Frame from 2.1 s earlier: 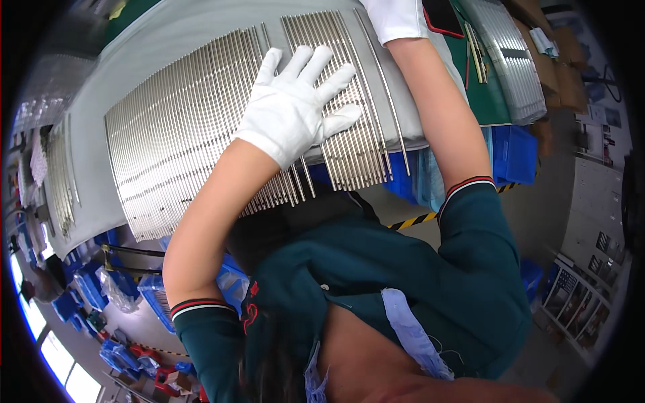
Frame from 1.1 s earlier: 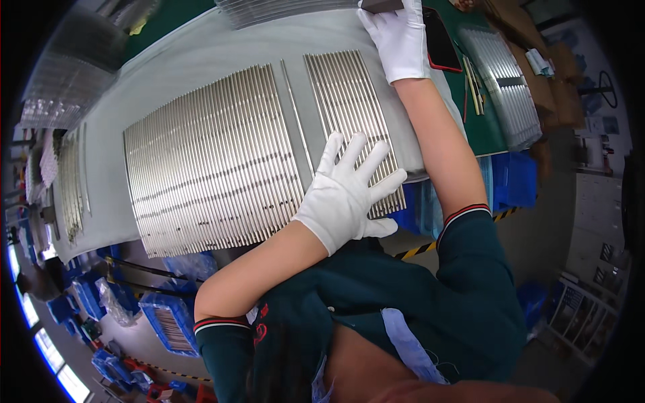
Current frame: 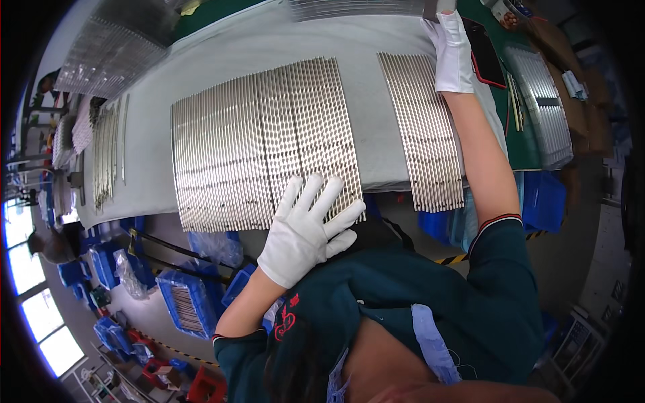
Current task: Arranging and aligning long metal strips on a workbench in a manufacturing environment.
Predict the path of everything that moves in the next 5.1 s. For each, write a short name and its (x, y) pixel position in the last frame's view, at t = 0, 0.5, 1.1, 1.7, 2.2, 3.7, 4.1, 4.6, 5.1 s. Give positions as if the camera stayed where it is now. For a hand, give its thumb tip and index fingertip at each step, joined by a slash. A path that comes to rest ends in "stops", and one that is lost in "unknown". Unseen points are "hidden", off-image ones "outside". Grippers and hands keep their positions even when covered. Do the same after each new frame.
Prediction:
large batch of metal rods: (267, 146) (274, 145) (269, 149) (272, 154) (280, 145) (265, 148) (258, 146) (253, 150) (260, 149)
brown rectangular block: (436, 8) (438, 8) (438, 7) (424, 8) (415, 18) (416, 27) stops
left hand: (352, 238)/(357, 204) (372, 239)/(391, 216) (352, 232)/(365, 214) (388, 229)/(398, 195) (331, 212)/(298, 160) (300, 219)/(264, 177) (269, 226)/(238, 193) (286, 240)/(257, 203) (254, 232)/(221, 207)
right hand: (435, 12)/outside (444, 12)/outside (434, 18)/(435, 5) (410, 21)/(427, 2) (404, 38)/(433, 5) (347, 234)/(329, 173) (342, 230)/(318, 183) (345, 225)/(319, 182) (342, 221)/(316, 179)

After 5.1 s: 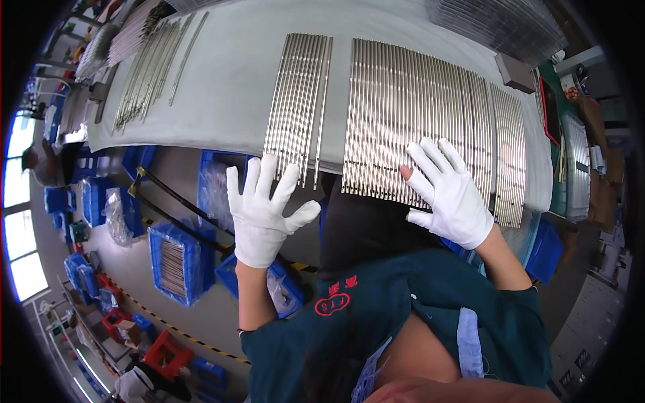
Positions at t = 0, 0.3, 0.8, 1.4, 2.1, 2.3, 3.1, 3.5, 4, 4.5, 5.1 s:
large batch of metal rods: (371, 119) (364, 120) (358, 115) (370, 119) (375, 120) (376, 117) (365, 115) (365, 110) (350, 113) (350, 112) (341, 117)
small batch of metal rods: (494, 148) (494, 148) (494, 148) (494, 148) (494, 148) (494, 148) (494, 148) (494, 148) (485, 151) (471, 149) (496, 149)
left hand: (316, 205)/(293, 166) (364, 217)/(349, 169) (365, 211)/(368, 175) (385, 217)/(395, 182) (416, 229)/(426, 183) (416, 228)/(424, 183) (407, 225)/(412, 179) (377, 218)/(374, 172) (369, 206)/(366, 160) (319, 149)/(294, 103) (290, 98)/(262, 72)
right hand: (411, 216)/(405, 169) (410, 221)/(409, 169) (415, 216)/(419, 165) (415, 223)/(421, 169) (435, 237)/(443, 190) (429, 246)/(431, 204) (424, 245)/(417, 204) (401, 245)/(393, 198) (478, 207)/(486, 161) (429, 173)/(423, 118) (451, 162)/(447, 109)

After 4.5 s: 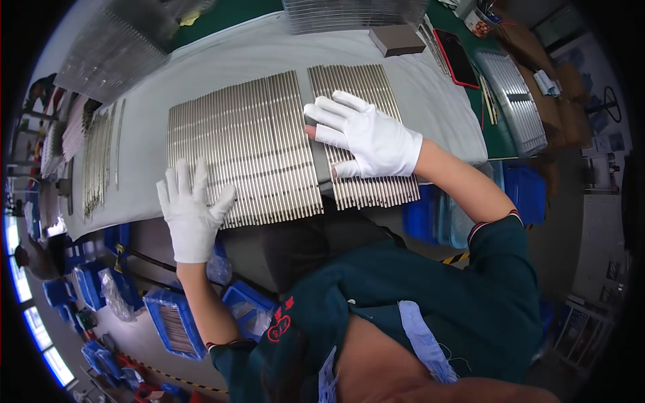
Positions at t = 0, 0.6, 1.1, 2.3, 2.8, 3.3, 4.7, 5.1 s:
large batch of metal rods: (245, 151) (242, 157) (236, 162) (269, 147) (275, 147) (283, 174) (230, 46) (240, 79)
small batch of metal rods: (363, 136) (392, 124) stops
left hand: (230, 192)/(197, 162) (199, 156)/(175, 141) (203, 151)/(174, 145) (258, 145)/(238, 113) (260, 84)/(252, 74) (253, 108)/(247, 90) (281, 30)/(264, 18) (300, 69)/(274, 51)
right hand: (330, 176)/(307, 129) (352, 157)/(333, 108) (292, 143)/(269, 112) (281, 95)/(284, 68) (267, 88)/(280, 65) (270, 114)/(277, 82) (266, 92)/(257, 72) (274, 141)/(257, 115)

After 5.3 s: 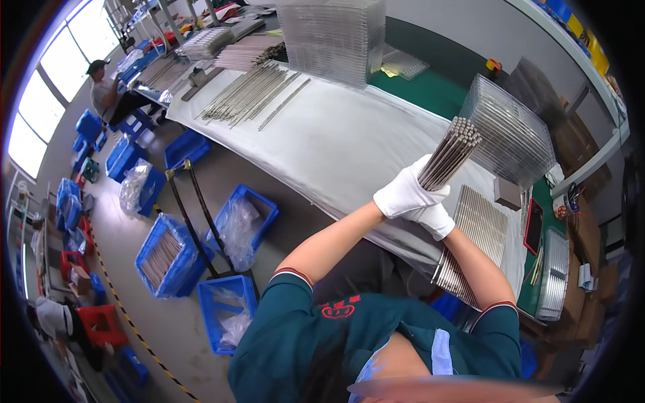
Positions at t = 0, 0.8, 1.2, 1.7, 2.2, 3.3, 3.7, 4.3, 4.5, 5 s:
large batch of metal rods: (440, 166) (384, 190) (376, 186) (366, 179) stops
small batch of metal rods: (474, 242) (474, 242) (471, 247) (454, 242) (442, 242) (449, 252) (487, 171) (448, 158) (439, 162) (441, 210)
left hand: (448, 188)/(443, 162) (407, 192)/(409, 161) (398, 188)/(383, 147) (436, 207)/(439, 195) (462, 189)/(461, 181) (439, 291)/(461, 291) (494, 169)/(499, 161) (468, 179)/(464, 167) (456, 188)/(447, 170) (456, 203)/(449, 183)
right hand: (394, 201)/(395, 177) (412, 217)/(406, 213) (463, 269)/(470, 238) (465, 212)/(468, 195) (463, 194)/(466, 185) (447, 282)/(457, 251) (495, 177)/(471, 144) (407, 200)/(411, 178) (402, 205)/(405, 180) (430, 219)/(428, 217)

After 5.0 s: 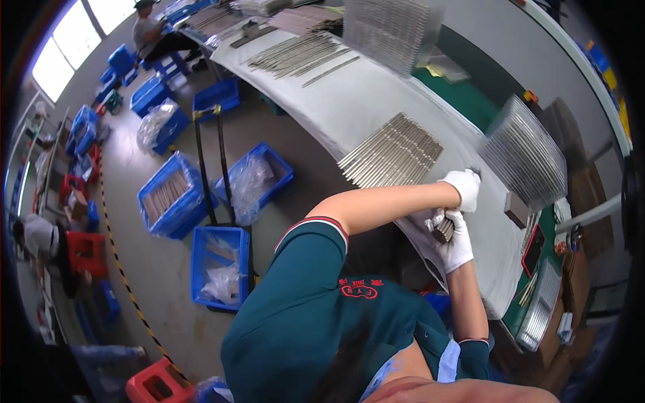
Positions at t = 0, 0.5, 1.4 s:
large batch of metal rods: (393, 154) (393, 154) (405, 171)
small batch of metal rods: (456, 207) (448, 198) (447, 219)
left hand: (470, 206)/(468, 188) (473, 209)/(475, 185) (416, 157)/(412, 138)
right hand: (444, 211)/(443, 210) (495, 204)/(492, 195) (452, 219)/(451, 192)

